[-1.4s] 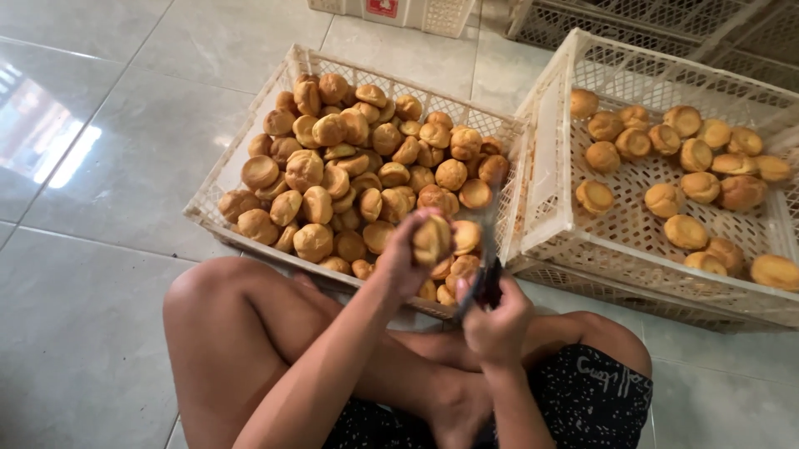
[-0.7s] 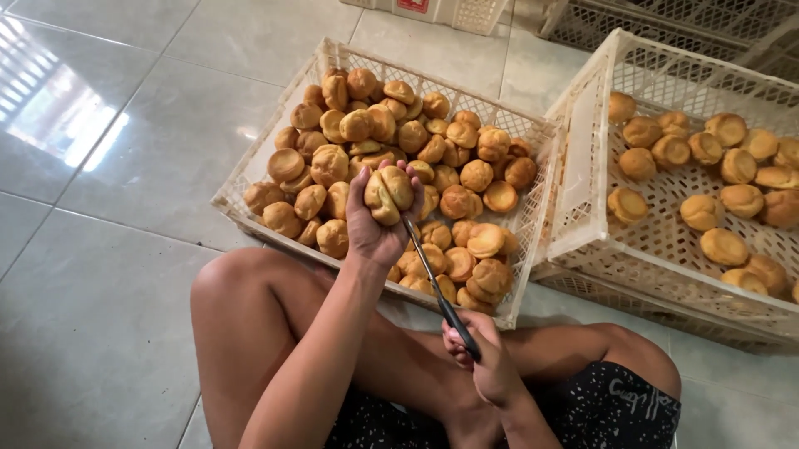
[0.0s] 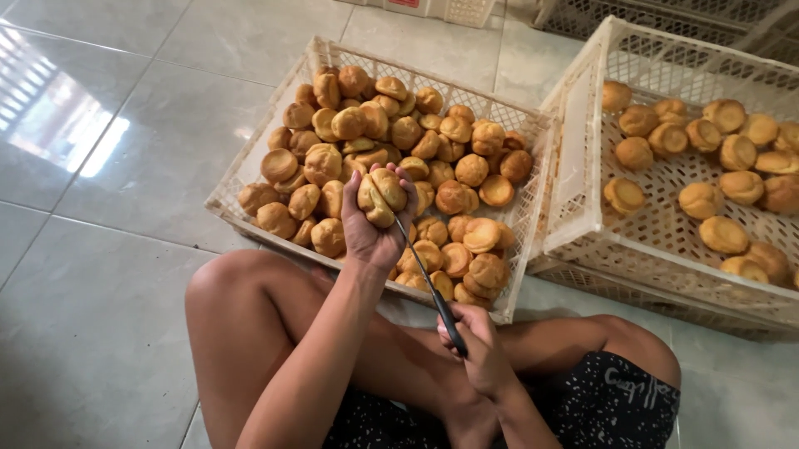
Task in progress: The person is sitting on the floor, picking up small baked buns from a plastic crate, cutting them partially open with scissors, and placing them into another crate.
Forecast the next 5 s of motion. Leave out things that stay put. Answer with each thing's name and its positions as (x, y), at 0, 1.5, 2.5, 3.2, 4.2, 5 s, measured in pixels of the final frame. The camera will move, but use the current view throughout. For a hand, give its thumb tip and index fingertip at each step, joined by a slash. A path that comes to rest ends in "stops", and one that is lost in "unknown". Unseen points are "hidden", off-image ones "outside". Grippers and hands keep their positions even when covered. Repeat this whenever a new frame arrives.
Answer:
black-handled scissors: (437, 299) (431, 299) (418, 277) (414, 286) (420, 308) (653, 253)
golden baked buns: (381, 196) (361, 187) (397, 203) (394, 206) (360, 205) (596, 216)
left hand: (356, 173)/(371, 167) (333, 161)/(352, 157) (370, 171)/(392, 175) (374, 177)/(388, 181) (359, 191)/(374, 190) (472, 261)/(480, 194)
right hand: (448, 322)/(442, 333) (438, 326)/(437, 330) (412, 301)/(417, 311) (412, 313)/(410, 324) (431, 343)/(423, 350) (659, 254)/(636, 265)

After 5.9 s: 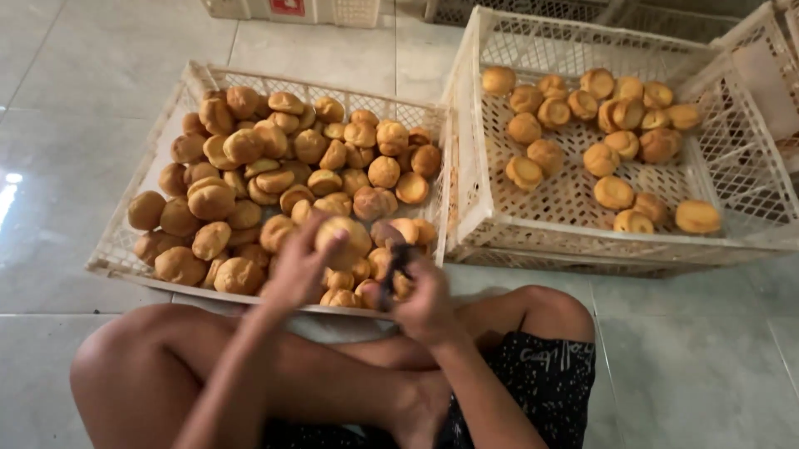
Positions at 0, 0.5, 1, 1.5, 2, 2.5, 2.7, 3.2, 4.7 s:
black-handled scissors: (395, 262) (391, 262) (410, 287) (375, 307) (356, 333) (344, 324) (343, 311) (354, 299) (313, 313)
golden baked buns: (342, 239) (360, 263) (324, 257) (306, 238) (258, 232) (261, 236) (278, 240) (305, 246) (260, 239)
left hand: (342, 237)/(336, 217) (334, 241)/(350, 225) (300, 249)/(317, 219) (270, 220)/(295, 203) (215, 220)/(239, 204) (223, 224)/(241, 210) (241, 226)/(259, 211) (269, 231)/(301, 218) (214, 224)/(246, 210)
right hand: (373, 289)/(383, 238) (356, 271)/(378, 287) (403, 322)/(402, 320) (380, 339)/(380, 343) (368, 363)/(365, 364) (353, 352)/(352, 355) (352, 343)/(353, 344) (360, 327)/(360, 327) (319, 343)/(318, 345)

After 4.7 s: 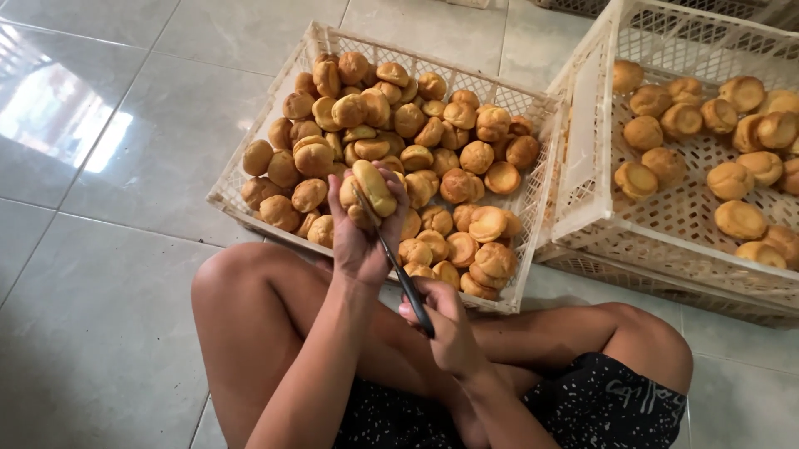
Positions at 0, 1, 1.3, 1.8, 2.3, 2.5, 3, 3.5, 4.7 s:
black-handled scissors: (403, 277) (402, 286) (406, 284) (416, 290) (420, 306) (426, 304) (426, 305) (495, 277) (618, 258)
left hand: (329, 171)/(358, 163) (358, 205)/(358, 172) (358, 209)/(362, 176) (334, 178)/(363, 188) (360, 219)/(380, 196) (367, 223)/(387, 206) (382, 238)/(393, 213) (372, 201)/(389, 184) (363, 158)/(339, 135)
right hand: (405, 307)/(404, 309) (404, 321)/(402, 327) (408, 317)/(407, 325) (427, 323)/(421, 324) (441, 339)/(435, 345) (446, 338)/(438, 343) (440, 333)/(445, 352) (462, 322)/(482, 300) (593, 244)/(589, 251)

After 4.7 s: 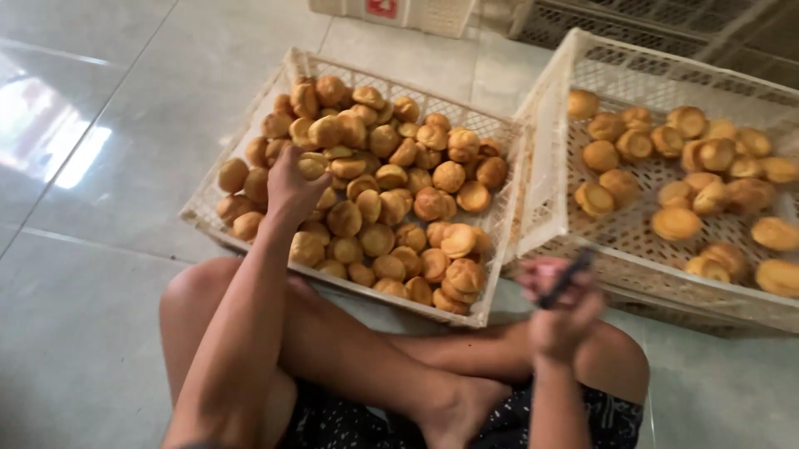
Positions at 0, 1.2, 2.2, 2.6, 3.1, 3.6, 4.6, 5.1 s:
black-handled scissors: (568, 274) (399, 320) (406, 296) (408, 295) (417, 293) (414, 302) stops
golden baked buns: (310, 166) (318, 214) (364, 234) (366, 236) (383, 241) (363, 233) (371, 242) (373, 245)
left hand: (334, 180)/(310, 157) (286, 193)/(301, 184) (340, 208)/(357, 198) (342, 212)/(363, 195) (368, 236)/(389, 196) (347, 222)/(357, 189) (351, 223)/(367, 202) (353, 229)/(371, 204)
right hand: (546, 261)/(543, 268) (408, 351)/(407, 353) (416, 328)/(415, 330) (419, 327)/(411, 324) (440, 332)/(416, 318) (427, 336)/(425, 338) (430, 340)/(422, 334) (426, 340)/(426, 340)

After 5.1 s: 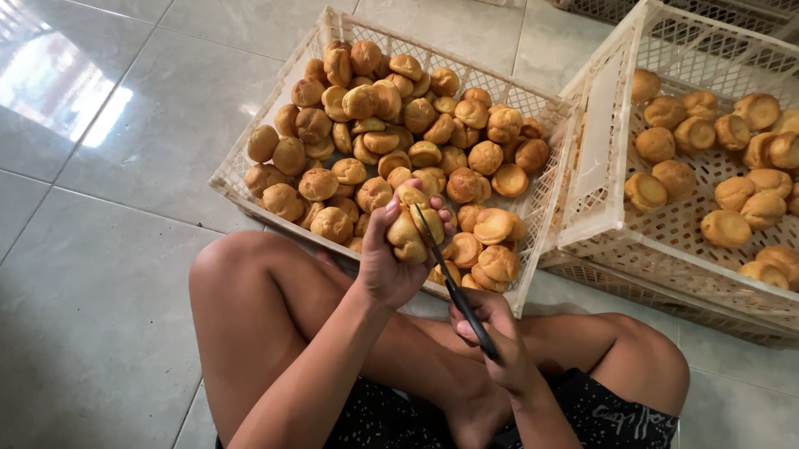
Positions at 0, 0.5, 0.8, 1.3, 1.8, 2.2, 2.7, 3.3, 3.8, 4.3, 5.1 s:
black-handled scissors: (451, 284) (448, 286) (449, 287) (447, 289) (450, 301) (453, 297) (441, 297) (429, 295) (428, 282) (417, 288) (414, 285)
golden baked buns: (415, 224) (404, 218) (393, 216) (390, 218) (375, 221) (362, 202) (361, 185) (346, 179) (382, 194) (378, 196) (381, 201)
left hand: (396, 207)/(414, 182) (388, 205)/(407, 179) (390, 210)/(405, 181) (407, 221)/(414, 191) (389, 249)/(396, 208) (383, 229)/(385, 183) (343, 179)/(361, 142) (318, 156)/(341, 144) (362, 172)/(382, 159) (359, 177)/(378, 160) (357, 183)/(377, 159)
right hand: (462, 327)/(460, 326) (458, 325)/(458, 334) (455, 324)/(458, 335) (457, 325)/(455, 333) (465, 330)/(471, 344) (466, 331)/(465, 334) (454, 328)/(453, 332) (441, 324)/(444, 332) (434, 315)/(436, 319) (421, 321)/(417, 324) (418, 316)/(418, 329)

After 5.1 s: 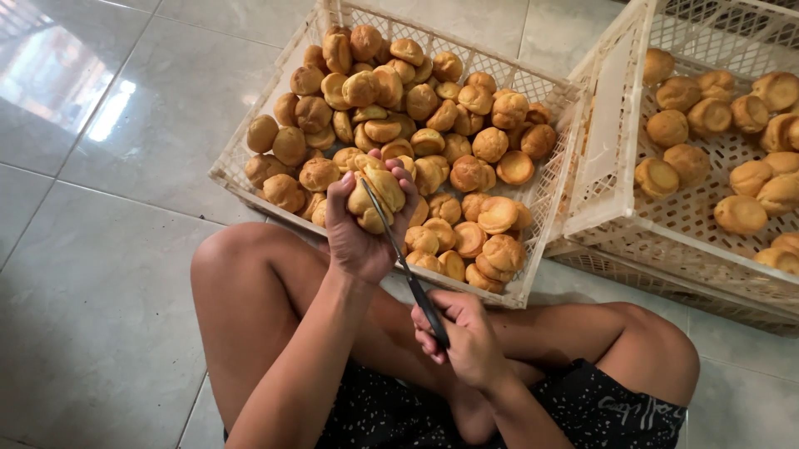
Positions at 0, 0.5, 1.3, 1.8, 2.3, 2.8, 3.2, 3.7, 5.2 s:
black-handled scissors: (413, 282) (406, 282) (428, 294) (429, 291) (501, 270) (573, 313) (542, 259) (555, 246) (432, 286)
golden baked buns: (376, 197) (370, 198) (376, 211) (370, 194) (449, 176) outside outside outside hidden
left hand: (350, 179)/(370, 152) (345, 203)/(375, 137) (363, 194)/(390, 177) (354, 171)/(372, 151) (452, 155)/(446, 141) (494, 158)/(473, 109) (381, 227)/(374, 206) (404, 206)/(390, 179) (348, 153)/(358, 146)
right hand: (418, 314)/(418, 327) (417, 319)/(415, 328) (445, 326)/(449, 333) (443, 323)/(446, 332) (504, 309)/(497, 312) (548, 325)/(551, 311) (518, 296)/(521, 293) (517, 275)/(520, 280) (442, 319)/(437, 318)

